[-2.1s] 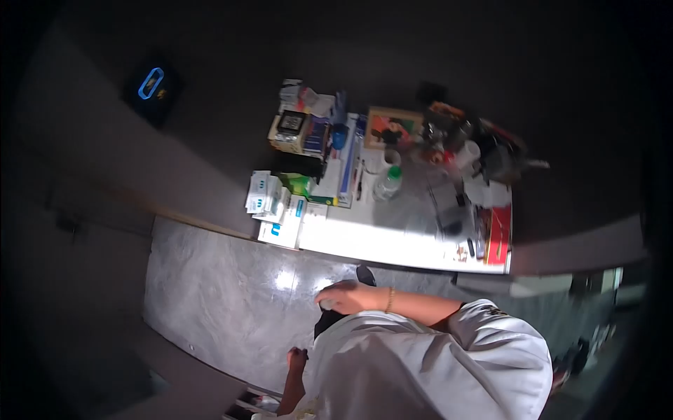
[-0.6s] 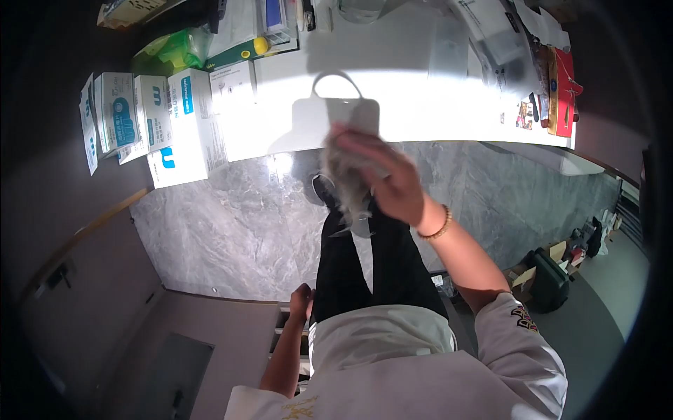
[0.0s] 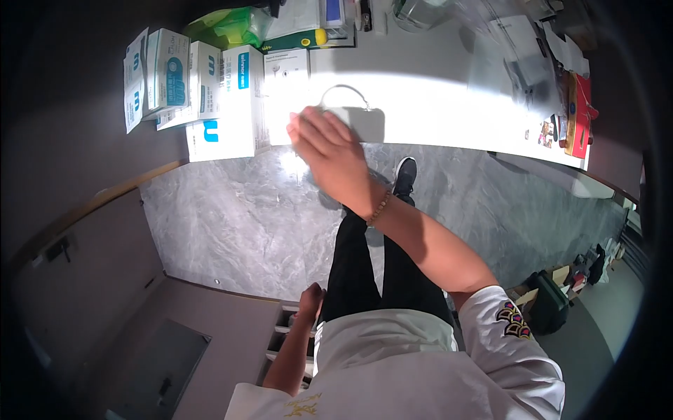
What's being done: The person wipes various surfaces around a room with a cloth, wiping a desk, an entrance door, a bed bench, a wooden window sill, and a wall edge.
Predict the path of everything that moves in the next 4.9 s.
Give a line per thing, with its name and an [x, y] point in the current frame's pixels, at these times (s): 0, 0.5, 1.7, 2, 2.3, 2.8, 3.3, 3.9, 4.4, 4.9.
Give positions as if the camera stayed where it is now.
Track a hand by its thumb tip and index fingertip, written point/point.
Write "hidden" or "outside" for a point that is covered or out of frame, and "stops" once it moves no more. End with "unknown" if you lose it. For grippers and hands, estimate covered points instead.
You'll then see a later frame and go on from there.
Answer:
light gray cleaning cloth: [313, 134] [328, 127] [505, 158] [466, 148] [422, 94] [388, 88] [313, 131] [283, 148] [376, 214] [507, 257]
left hand: [323, 288]/[318, 289] [319, 290]/[313, 293] [323, 283]/[316, 284] [327, 280]/[320, 281] [323, 285]/[318, 285] [320, 289]/[316, 290] [317, 289]/[312, 291] [310, 288]/[306, 290] [308, 282]/[303, 282] [327, 265]/[321, 263]
right hand: [308, 144]/[296, 128] [303, 148]/[290, 134] [504, 172]/[513, 141] [469, 158]/[472, 126] [432, 101]/[424, 69] [401, 103]/[384, 67] [316, 130]/[307, 107] [297, 148]/[274, 129] [377, 196]/[364, 182] [529, 249]/[520, 234]

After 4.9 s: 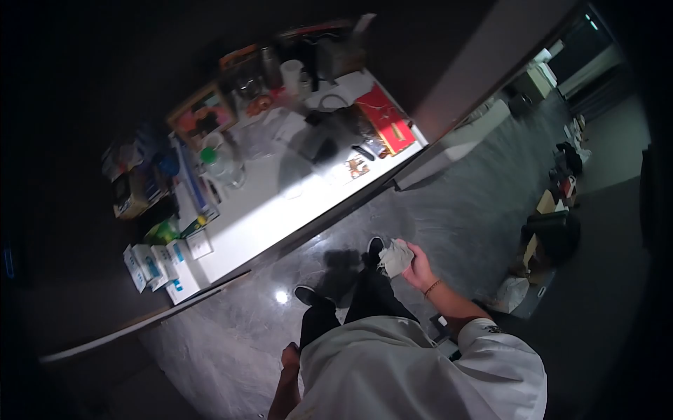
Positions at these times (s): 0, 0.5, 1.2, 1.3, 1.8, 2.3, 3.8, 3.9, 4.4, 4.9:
light gray cleaning cloth: [395, 258] [473, 81] [459, 127] [456, 130] [459, 120] hidden [362, 184] [349, 192] [274, 244] [232, 273]
left hand: [299, 344]/[296, 345] [331, 321]/[328, 323] [333, 326]/[328, 327] [335, 323]/[330, 324] [335, 323]/[327, 325] [334, 322]/[327, 325] [305, 353]/[303, 355] [300, 352]/[298, 354] [298, 363]/[297, 366] [297, 368]/[296, 370]
right hand: [409, 239]/[394, 237] [475, 105]/[468, 90] [450, 143]/[445, 129] [449, 145]/[444, 132] [461, 138]/[454, 125] [559, 60]/[550, 45] [359, 188]/[366, 181] [347, 195]/[351, 191] [270, 246]/[274, 242] [230, 274]/[234, 271]

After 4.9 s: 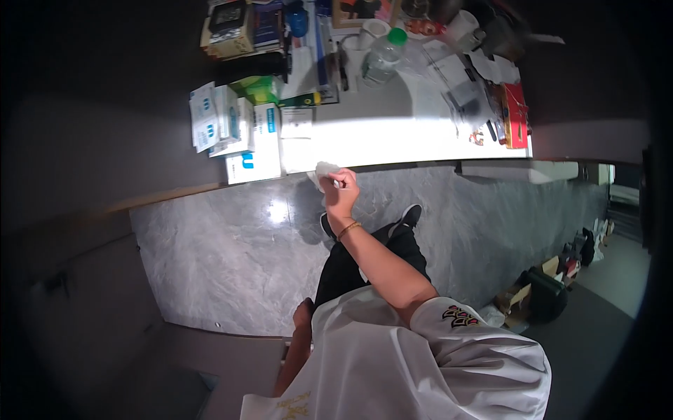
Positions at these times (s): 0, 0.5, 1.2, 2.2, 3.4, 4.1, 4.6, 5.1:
light gray cleaning cloth: [325, 174] [301, 199] [328, 277] [337, 328] [180, 333] [99, 291] [84, 270] [31, 246]
left hand: [313, 302]/[309, 303] [308, 304]/[305, 305] [313, 270]/[318, 263] [332, 321]/[332, 318] [179, 332]/[183, 330] [100, 295]/[100, 290] [83, 275]/[83, 268] [29, 246]/[29, 244]
right hand: [320, 175]/[328, 173] [307, 194]/[307, 186] [225, 187]/[185, 155] [254, 274]/[220, 285] [165, 302]/[177, 296] [94, 288]/[100, 289] [70, 272]/[74, 271] [107, 235]/[111, 232]

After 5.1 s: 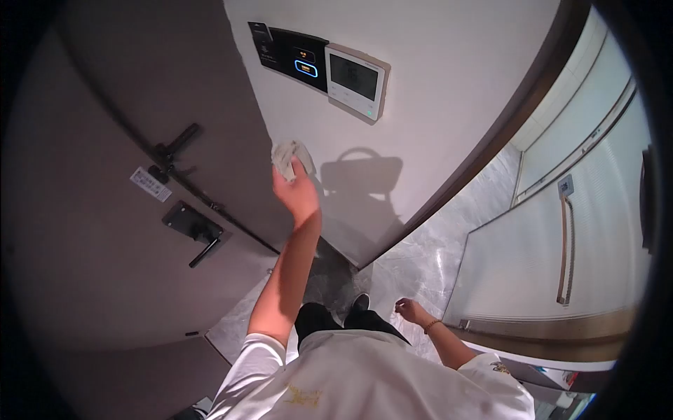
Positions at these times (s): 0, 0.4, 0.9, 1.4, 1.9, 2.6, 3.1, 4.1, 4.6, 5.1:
light gray cleaning cloth: [292, 159] [330, 139] [320, 252] [276, 264] [255, 269] [250, 353] outside [94, 289] [120, 288] [123, 288]
left hand: [294, 155]/[288, 148] [337, 143]/[321, 122] [319, 249]/[324, 241] [274, 260]/[278, 253] [252, 267]/[254, 262] [247, 354]/[243, 346] outside [108, 298]/[96, 292] [125, 297]/[125, 284] [128, 300]/[127, 286]
right hand: [395, 305]/[395, 304] [400, 339]/[397, 340] [336, 260]/[333, 251] [342, 159]/[342, 148] [289, 218]/[276, 200] [287, 293]/[297, 297] [302, 322]/[311, 316] [304, 261]/[304, 260] [306, 295]/[307, 299] [274, 289]/[276, 293]

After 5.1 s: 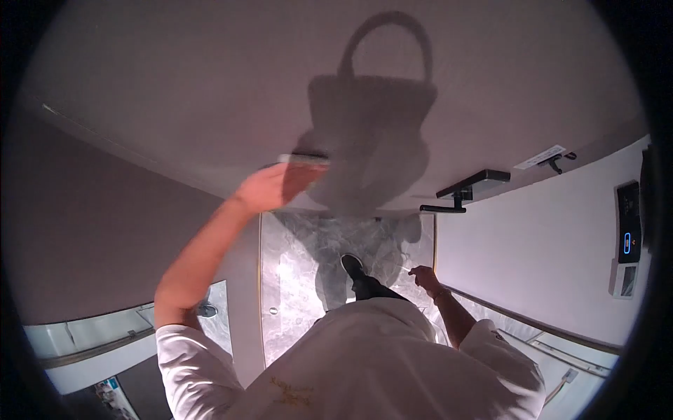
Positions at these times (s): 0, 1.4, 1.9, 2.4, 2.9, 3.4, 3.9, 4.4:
light gray cleaning cloth: [304, 162] [431, 108] [242, 169] [381, 127] [260, 176] [362, 140] [302, 169] [278, 301]
left hand: [295, 180]/[316, 167] [422, 132]/[463, 118] [240, 182]/[255, 166] [381, 147]/[407, 135] [258, 186]/[272, 172] [362, 155]/[388, 147] [297, 185]/[317, 170] [277, 308]/[276, 305]
right hand: [411, 270]/[408, 273] [415, 290]/[413, 291] [421, 301]/[418, 305] [410, 313]/[407, 315] [414, 315]/[410, 319] [410, 306]/[407, 310] [414, 307]/[411, 312] [406, 319]/[405, 316]

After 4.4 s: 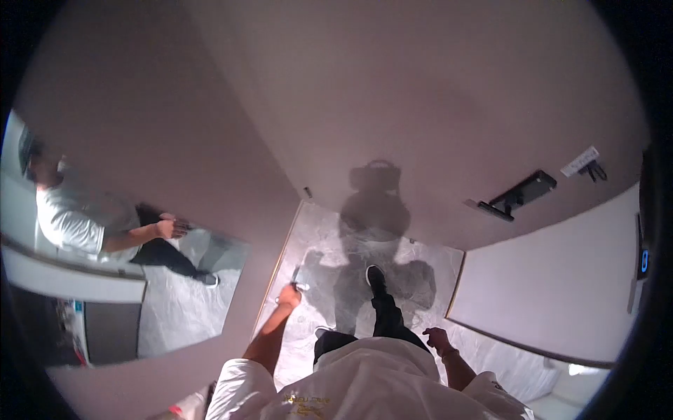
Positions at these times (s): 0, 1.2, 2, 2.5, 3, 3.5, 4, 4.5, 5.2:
light gray cleaning cloth: [300, 280] [381, 417] outside outside outside outside outside hidden hidden
left hand: [296, 286]/[295, 285] [371, 419]/[375, 417] outside outside outside outside outside unknown
right hand: [423, 334]/[423, 332] [327, 286]/[331, 286] [288, 352]/[290, 352] outside outside outside outside outside unknown

